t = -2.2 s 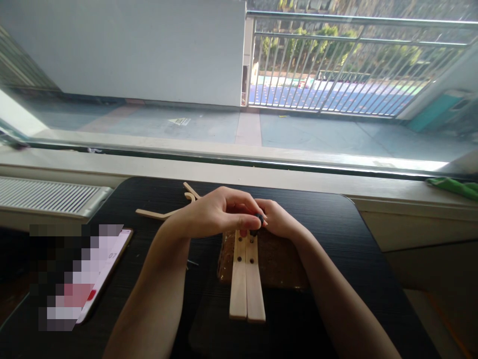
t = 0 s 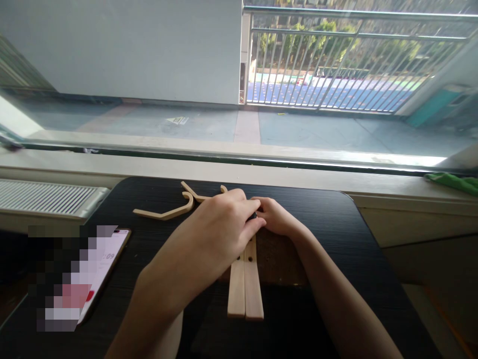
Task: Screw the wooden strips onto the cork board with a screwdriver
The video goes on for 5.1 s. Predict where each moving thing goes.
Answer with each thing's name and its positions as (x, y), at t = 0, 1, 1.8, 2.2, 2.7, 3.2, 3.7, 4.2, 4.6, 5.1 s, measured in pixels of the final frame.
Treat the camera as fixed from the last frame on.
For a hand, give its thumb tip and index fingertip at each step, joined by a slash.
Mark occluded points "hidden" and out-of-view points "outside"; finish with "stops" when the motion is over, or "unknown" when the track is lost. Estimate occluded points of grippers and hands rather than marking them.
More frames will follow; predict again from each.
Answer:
small black-handled screwdriver: (255, 215) (256, 222) (256, 221) (257, 221) (248, 213) (242, 210) (253, 213) (249, 211) (248, 212) (263, 224)
left hand: (264, 216)/(262, 222) (265, 229)/(269, 229) (262, 226)/(269, 231) (263, 226)/(273, 223) (267, 217)/(257, 218) (257, 205)/(237, 219) (264, 210)/(242, 223) (257, 208)/(242, 223) (259, 212)/(240, 233) (271, 220)/(254, 242)

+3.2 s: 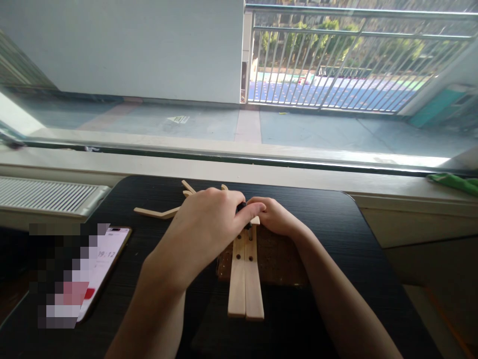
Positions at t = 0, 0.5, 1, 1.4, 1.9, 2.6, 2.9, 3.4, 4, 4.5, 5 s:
small black-handled screwdriver: (243, 209) (254, 213) (249, 211) (249, 211) (264, 224) (267, 219) (260, 212) (262, 219) (261, 211) (255, 203) (248, 203)
left hand: (258, 204)/(238, 219) (266, 210)/(243, 222) (258, 208)/(243, 223) (260, 211)/(241, 233) (272, 219)/(255, 242) (275, 220)/(263, 238) (267, 211)/(252, 229) (271, 217)/(255, 236) (280, 216)/(252, 224) (266, 202)/(247, 214) (254, 198)/(244, 208)

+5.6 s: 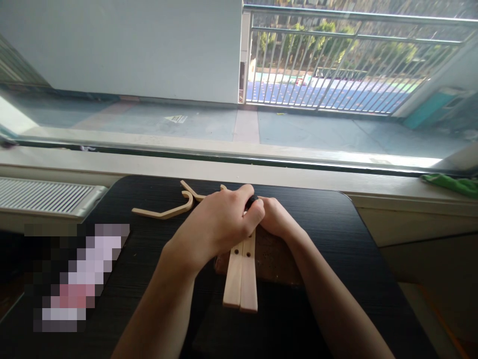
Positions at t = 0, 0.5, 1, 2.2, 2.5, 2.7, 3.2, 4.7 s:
small black-handled screwdriver: (250, 202) (255, 202) (255, 203) (245, 203) (242, 206) (237, 206) (248, 211) (244, 218)
left hand: (258, 202)/(247, 214) (269, 207)/(254, 204) (267, 205)/(256, 218) (253, 202)/(251, 212) (257, 201)/(245, 215) (255, 203)/(234, 216) (257, 210)/(242, 218) (255, 224)/(240, 227)
right hand: (251, 209)/(252, 216) (250, 211)/(249, 215) (250, 210)/(247, 213) (262, 203)/(254, 205) (272, 221)/(264, 218) (271, 223)/(262, 222) stops

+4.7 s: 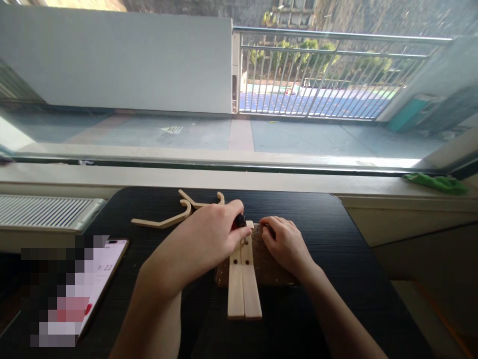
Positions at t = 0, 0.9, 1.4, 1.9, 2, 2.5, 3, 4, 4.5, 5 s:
left hand: (250, 227)/(236, 231) (247, 237)/(247, 240) (244, 231)/(254, 229) (253, 228)/(246, 219) (253, 224)/(239, 222) (249, 212)/(230, 228) (246, 217)/(230, 231) (244, 221)/(230, 232) (242, 224)/(232, 233) (240, 226)/(231, 235)

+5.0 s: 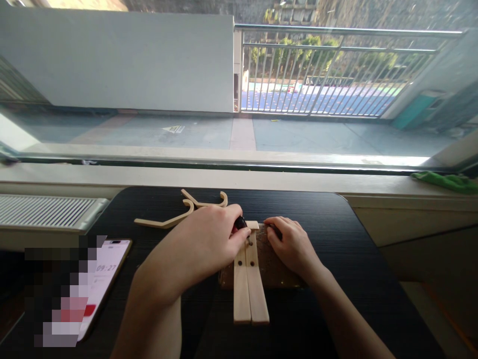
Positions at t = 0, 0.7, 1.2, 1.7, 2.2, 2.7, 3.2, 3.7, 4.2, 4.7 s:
small black-handled screwdriver: (240, 224) (244, 226) (244, 227) (251, 230) (248, 227) (239, 218) (241, 220) (246, 223) stops
left hand: (245, 227)/(236, 236) (246, 230)/(242, 236) (244, 232)/(245, 239) (245, 239)/(256, 240) (247, 237)/(253, 239) (251, 214)/(233, 229) (250, 218)/(237, 231) (254, 224)/(241, 233) (254, 224)/(239, 234) (251, 226)/(240, 234)

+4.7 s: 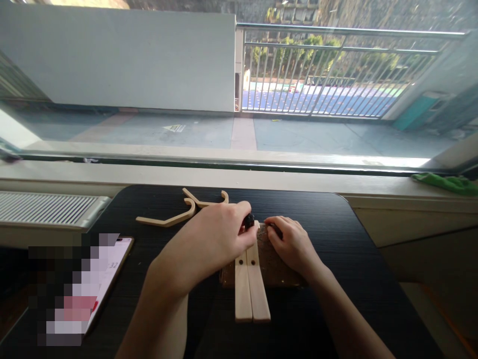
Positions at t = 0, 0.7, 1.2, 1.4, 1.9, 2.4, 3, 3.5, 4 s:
small black-handled screwdriver: (249, 221) (248, 221) (249, 221) (248, 222) (250, 225) (239, 217) (259, 221) (262, 225) (264, 227)
left hand: (253, 225)/(242, 233) (251, 227)/(241, 232) (249, 227)/(244, 230) (249, 228)/(245, 231) (245, 233)/(245, 238) (257, 218)/(238, 226) (266, 218)/(252, 231) (268, 224)/(256, 236) (270, 228)/(260, 235)

